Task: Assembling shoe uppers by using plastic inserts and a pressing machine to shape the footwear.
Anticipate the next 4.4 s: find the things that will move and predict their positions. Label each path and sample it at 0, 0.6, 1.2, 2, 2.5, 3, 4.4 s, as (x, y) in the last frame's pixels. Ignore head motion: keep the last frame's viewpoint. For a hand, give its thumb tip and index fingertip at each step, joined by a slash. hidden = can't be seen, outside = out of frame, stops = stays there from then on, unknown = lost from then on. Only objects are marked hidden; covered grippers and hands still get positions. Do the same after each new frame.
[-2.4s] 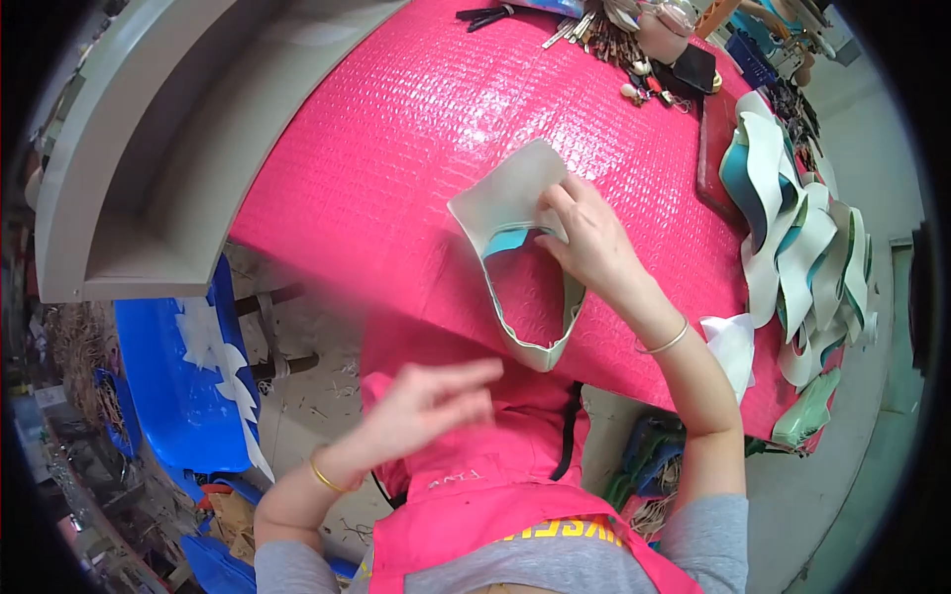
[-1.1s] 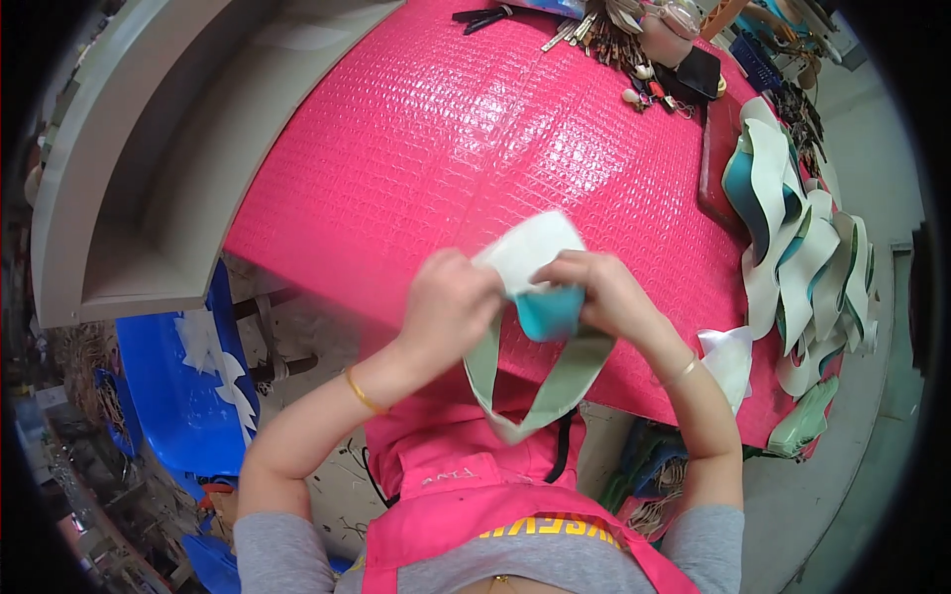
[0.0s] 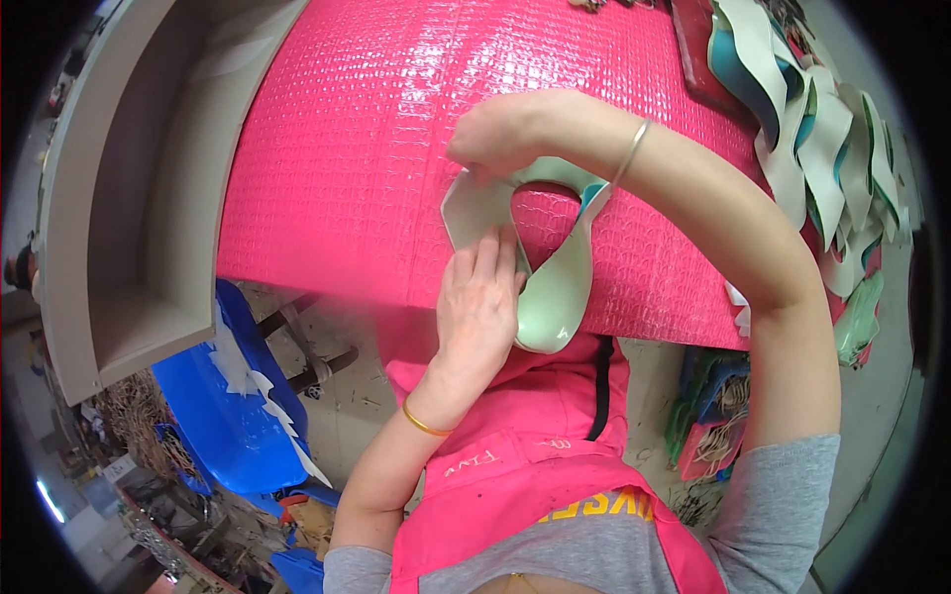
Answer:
mint green shoe upper: (542, 252) (535, 256) (542, 242) (557, 265) (561, 271) (564, 266) (556, 261)
left hand: (519, 280)/(508, 234) (502, 229)/(503, 187) (527, 213)/(527, 180) (526, 273)/(523, 227) (540, 242)/(538, 199) (558, 227)/(557, 189) (618, 195)/(623, 180)
right hand: (480, 180)/(481, 164) (518, 176)/(512, 157) (528, 155)/(538, 136) (532, 189)/(531, 161) (530, 177)/(533, 153) (560, 166)/(550, 147) (606, 259)/(596, 238)

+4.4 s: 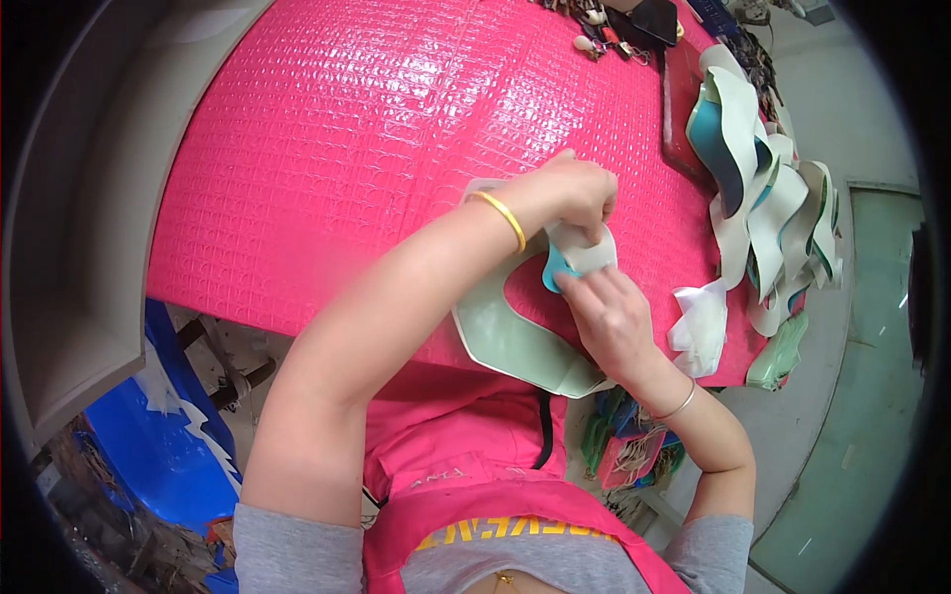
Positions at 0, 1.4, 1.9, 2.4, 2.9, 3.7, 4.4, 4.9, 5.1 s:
mint green shoe upper: (520, 304) (548, 278) (549, 270) (557, 277) (553, 272) (560, 247) (531, 258) (526, 221) (520, 184)
left hand: (585, 244)/(589, 228) (538, 273)/(553, 238) (554, 275)/(574, 240) (556, 271)/(578, 243) (547, 277)/(576, 236) (541, 202)/(531, 181) (446, 315)/(465, 285) (514, 301)/(529, 267) (558, 281)/(560, 252)
right hand: (574, 309)/(568, 289) (583, 238)/(598, 226) (589, 246)/(607, 232) (603, 309)/(606, 254) (605, 337)/(573, 302) (590, 230)/(580, 187) (579, 286)/(559, 244) (574, 185)/(547, 157) (591, 146)/(565, 118)

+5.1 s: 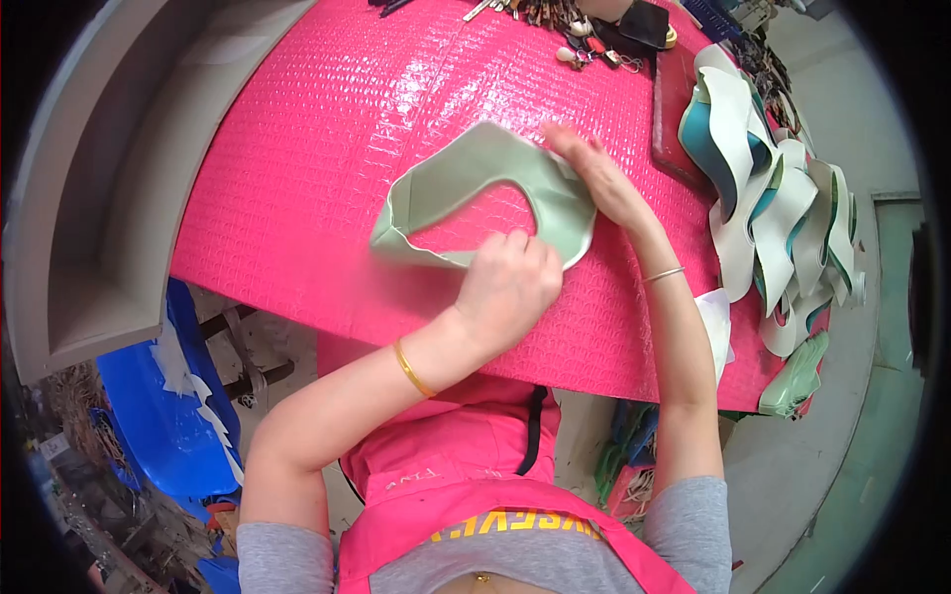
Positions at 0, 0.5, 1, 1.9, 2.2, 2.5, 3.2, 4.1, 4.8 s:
mint green shoe upper: (498, 193) (428, 183) (445, 177) (546, 227) (547, 219) (530, 225) (451, 248) (490, 191) (438, 275)
left hand: (531, 286)/(535, 258) (371, 161)/(396, 153) (405, 135)/(422, 137) (519, 242)/(510, 250) (543, 261)/(534, 265) (490, 302)/(490, 294) (375, 289)/(366, 253) (533, 280)/(513, 261) (500, 377)/(499, 352)
right hand: (568, 155)/(547, 131) (448, 270)/(471, 267) (424, 285)/(453, 298) (586, 226)/(559, 214) (592, 194)/(571, 193) (556, 177)/(545, 188) (561, 274)/(541, 240) (577, 282)/(569, 266) (586, 322)/(572, 311)

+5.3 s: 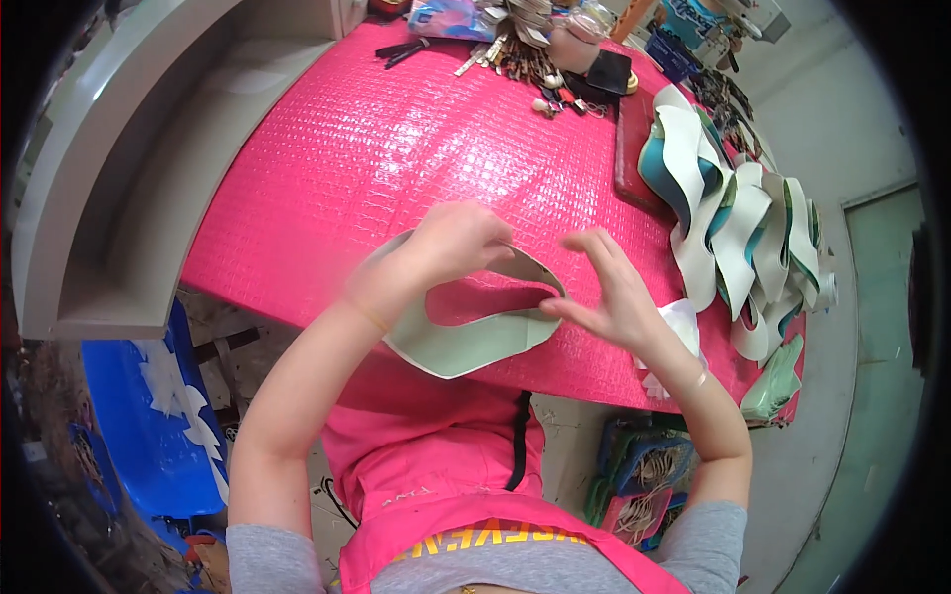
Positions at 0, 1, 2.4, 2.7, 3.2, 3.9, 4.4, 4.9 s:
mint green shoe upper: (461, 319) (479, 316) (785, 382) stops
bunch of long white inserts: (201, 431) (201, 431) (201, 431) (201, 431) (201, 431) (201, 431) (180, 460) (211, 432)
cluster of triangular white inserts: (162, 377) (162, 377) (162, 377) (162, 377) (162, 377) (162, 377) (162, 377) (193, 359)
left hand: (505, 256)/(500, 245) (521, 242)/(526, 232) (416, 353)/(445, 325) (466, 369)/(478, 327) outside outside (229, 511)/(234, 502) (198, 386)/(207, 390)
right hand: (557, 297)/(563, 247) (585, 337)/(580, 331) (771, 381)/(802, 359) (766, 374)/(789, 355) (670, 267)/(654, 235) (203, 376)/(222, 372) (201, 409)/(203, 407) (250, 419)/(250, 411)

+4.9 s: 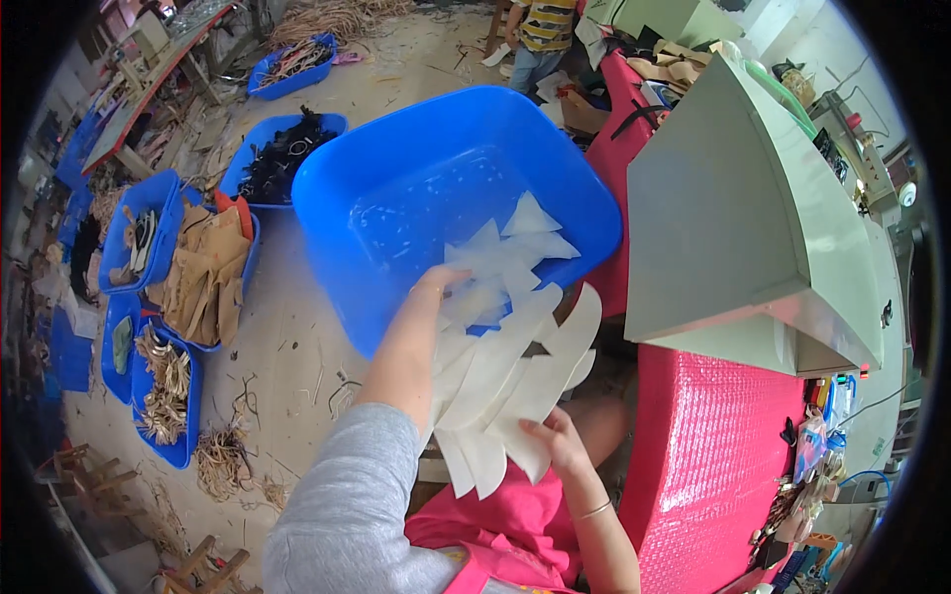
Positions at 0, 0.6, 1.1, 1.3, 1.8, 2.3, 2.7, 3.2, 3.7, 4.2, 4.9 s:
bunch of long white inserts: (505, 383) (489, 389) (679, 556) (688, 535) (691, 531) (682, 534) (676, 536) (660, 527) (713, 548) stops
cluster of triangular white inserts: (498, 260) (410, 169) stops
long white notched insert: hidden hidden hidden hidden hidden (694, 566) (715, 573) (742, 566) outside (730, 437) (675, 287)
left hand: (470, 271)/(460, 274) (388, 224)/(378, 207) (648, 492)/(682, 416) (708, 463)/(739, 431) (667, 550)/(702, 521) (654, 533)/(690, 498) (641, 569)/(671, 556) (638, 573)/(668, 560) outside/(750, 570) (713, 382)/(721, 369) (620, 424)/(632, 414)
right hand: (523, 420)/(518, 405) (509, 488)/(502, 471) outside/(663, 586) (659, 575)/(646, 578) (637, 554)/(646, 539) (634, 565)/(648, 556) (734, 564)/(727, 560) unknown

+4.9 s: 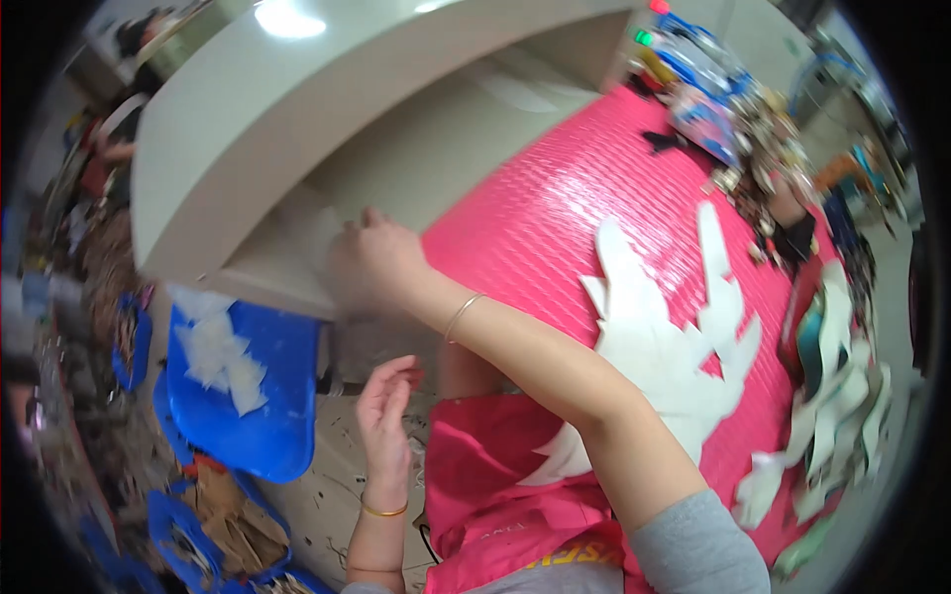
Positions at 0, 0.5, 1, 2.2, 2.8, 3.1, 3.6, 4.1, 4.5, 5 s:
bunch of long white inserts: (661, 364) (650, 374) (633, 380) (624, 397) (624, 397) hidden hidden hidden hidden hidden
long white notched insert: (718, 270) (714, 275) (759, 294) (471, 215) (389, 262) hidden hidden hidden hidden hidden
long white notched insert: hidden hidden hidden (307, 399) (323, 421) (318, 505) (306, 547) (305, 543) (306, 538) (289, 555)
left hand: (402, 385)/(408, 364) (606, 390)/(615, 342) (634, 409)/(665, 328) (255, 467)/(256, 437) (279, 473)/(293, 444) (305, 538)/(324, 528) (293, 552)/(305, 543) (287, 545)/(298, 527) (286, 539)/(298, 524) (278, 560)/(290, 543)
right hand: (352, 256)/(359, 236) (670, 357)/(661, 327) (722, 371)/(728, 370) (456, 160)/(458, 142) (292, 207)/(284, 192) (208, 346)/(195, 334) (244, 371)/(230, 358) (332, 321)/(320, 305) (404, 279)/(394, 262) (342, 256)/(334, 239)

